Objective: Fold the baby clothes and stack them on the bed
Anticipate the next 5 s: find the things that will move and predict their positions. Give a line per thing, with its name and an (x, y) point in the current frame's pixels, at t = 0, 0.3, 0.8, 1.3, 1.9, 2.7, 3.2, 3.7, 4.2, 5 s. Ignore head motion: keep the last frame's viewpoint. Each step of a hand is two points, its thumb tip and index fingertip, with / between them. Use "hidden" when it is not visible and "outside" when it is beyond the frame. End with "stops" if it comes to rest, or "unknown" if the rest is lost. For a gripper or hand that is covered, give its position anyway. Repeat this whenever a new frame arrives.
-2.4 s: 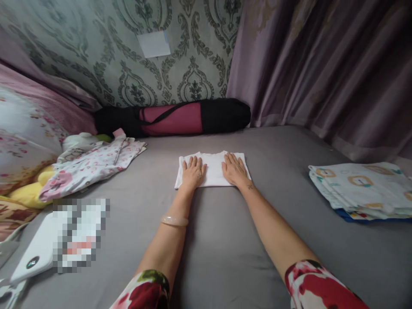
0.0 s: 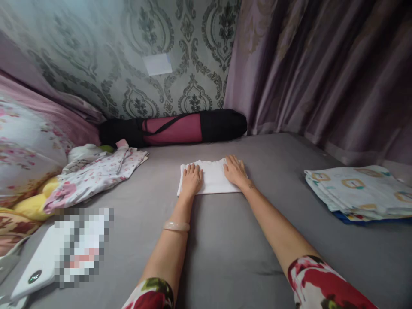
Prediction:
white baby shirt: (213, 177) (213, 177) (213, 177) (214, 174) (220, 191) (216, 209) stops
left hand: (201, 171)/(199, 167) (201, 171)/(199, 167) (188, 168)/(192, 164) (187, 163)/(187, 162) (180, 191)/(181, 190) (203, 216)/(204, 200) (215, 208)/(210, 194) (216, 205)/(209, 192) (214, 200)/(213, 189) (205, 200)/(200, 190)
right hand: (225, 165)/(225, 158) (234, 165)/(233, 161) (239, 163)/(234, 161) (239, 161)/(236, 158) (259, 191)/(253, 188) (236, 211)/(228, 194) unknown

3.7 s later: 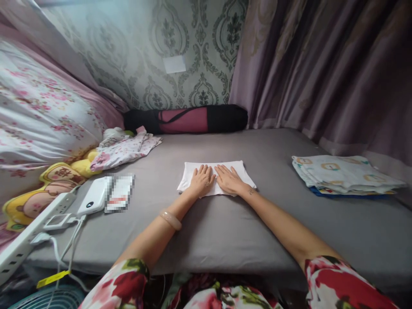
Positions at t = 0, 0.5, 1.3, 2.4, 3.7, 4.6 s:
left hand: (215, 176)/(211, 168) (214, 173)/(214, 166) (207, 173)/(204, 166) (202, 172)/(199, 167) (196, 172)/(193, 166) (210, 185)/(208, 174)
right hand: (218, 177)/(215, 168) (217, 175)/(214, 166) (223, 173)/(222, 166) (227, 173)/(227, 166) (217, 178)/(217, 169) (213, 184)/(210, 173)

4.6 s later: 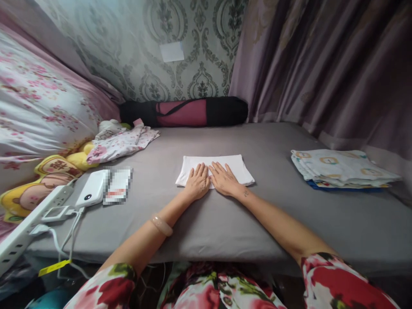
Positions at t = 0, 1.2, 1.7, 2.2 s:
white baby shirt: (214, 171) (214, 172) (210, 172) (242, 163)
left hand: (209, 178)/(207, 168) (189, 169)/(184, 172) (188, 166)/(185, 163) (224, 143)/(225, 142)
right hand: (212, 177)/(209, 167) (243, 167)/(244, 170) (239, 169)/(239, 166) (274, 159)/(270, 156)

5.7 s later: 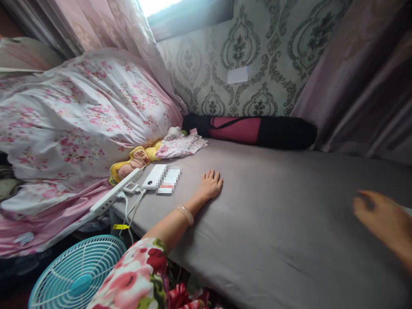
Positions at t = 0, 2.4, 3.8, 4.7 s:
pink patterned long-sleeve baby shirt: (182, 146) (189, 144) (261, 168) (270, 198)
left hand: (222, 180)/(219, 173) (192, 133)/(190, 133) (283, 156)/(278, 138) (261, 149)/(249, 154)
right hand: (341, 200)/(339, 193) (238, 200)/(233, 193) unknown

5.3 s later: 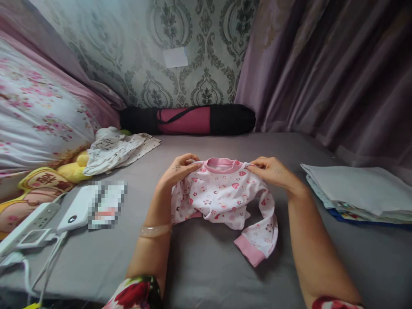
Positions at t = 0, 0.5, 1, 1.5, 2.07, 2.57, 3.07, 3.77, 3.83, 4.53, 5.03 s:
pink patterned long-sleeve baby shirt: (220, 193) (219, 193) (218, 192) (221, 195) (221, 198) (217, 179) (208, 162) (224, 157) (229, 148) (221, 153) (224, 157)
left hand: (203, 165)/(200, 163) (195, 164)/(196, 166) (194, 160)/(195, 164) (205, 171)/(204, 173) (196, 170)/(195, 175) (177, 122)/(178, 124) (165, 116)/(163, 119) (183, 113)/(180, 114) (183, 108)/(185, 111) (183, 100)/(179, 106) (155, 99)/(159, 97)
right hand: (248, 168)/(245, 169) (247, 168)/(241, 166) (235, 166)/(235, 162) (237, 162)/(240, 166) (232, 178)/(240, 183) (257, 144)/(250, 141) (264, 118)/(257, 121) (273, 110)/(264, 115) (274, 106)/(263, 114) (270, 93)/(265, 101) (291, 92)/(279, 91)

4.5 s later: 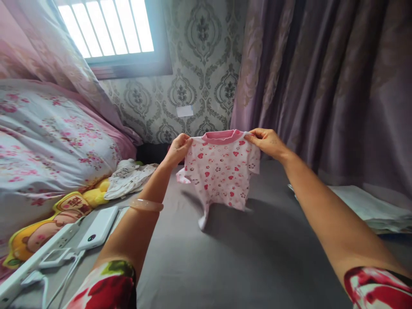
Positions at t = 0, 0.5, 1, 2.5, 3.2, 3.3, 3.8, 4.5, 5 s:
pink patterned long-sleeve baby shirt: (219, 170) (220, 169) (214, 229) (213, 208) (213, 208) (213, 208) (213, 208) (215, 208) (212, 206)
left hand: (195, 140)/(191, 144) (182, 141)/(183, 140) (186, 164)/(185, 166) (205, 183)/(206, 181) (208, 185)/(205, 179) (207, 185)/(205, 179) (207, 185)/(205, 179) (207, 185)/(205, 180) (231, 184)/(236, 181)
right hand: (243, 136)/(244, 140) (250, 138)/(248, 136) (242, 163)/(242, 164) (217, 184)/(218, 179) (215, 187)/(216, 180) (223, 183)/(222, 179) (255, 193)/(262, 197) (260, 203)/(262, 201) (272, 195)/(276, 196)

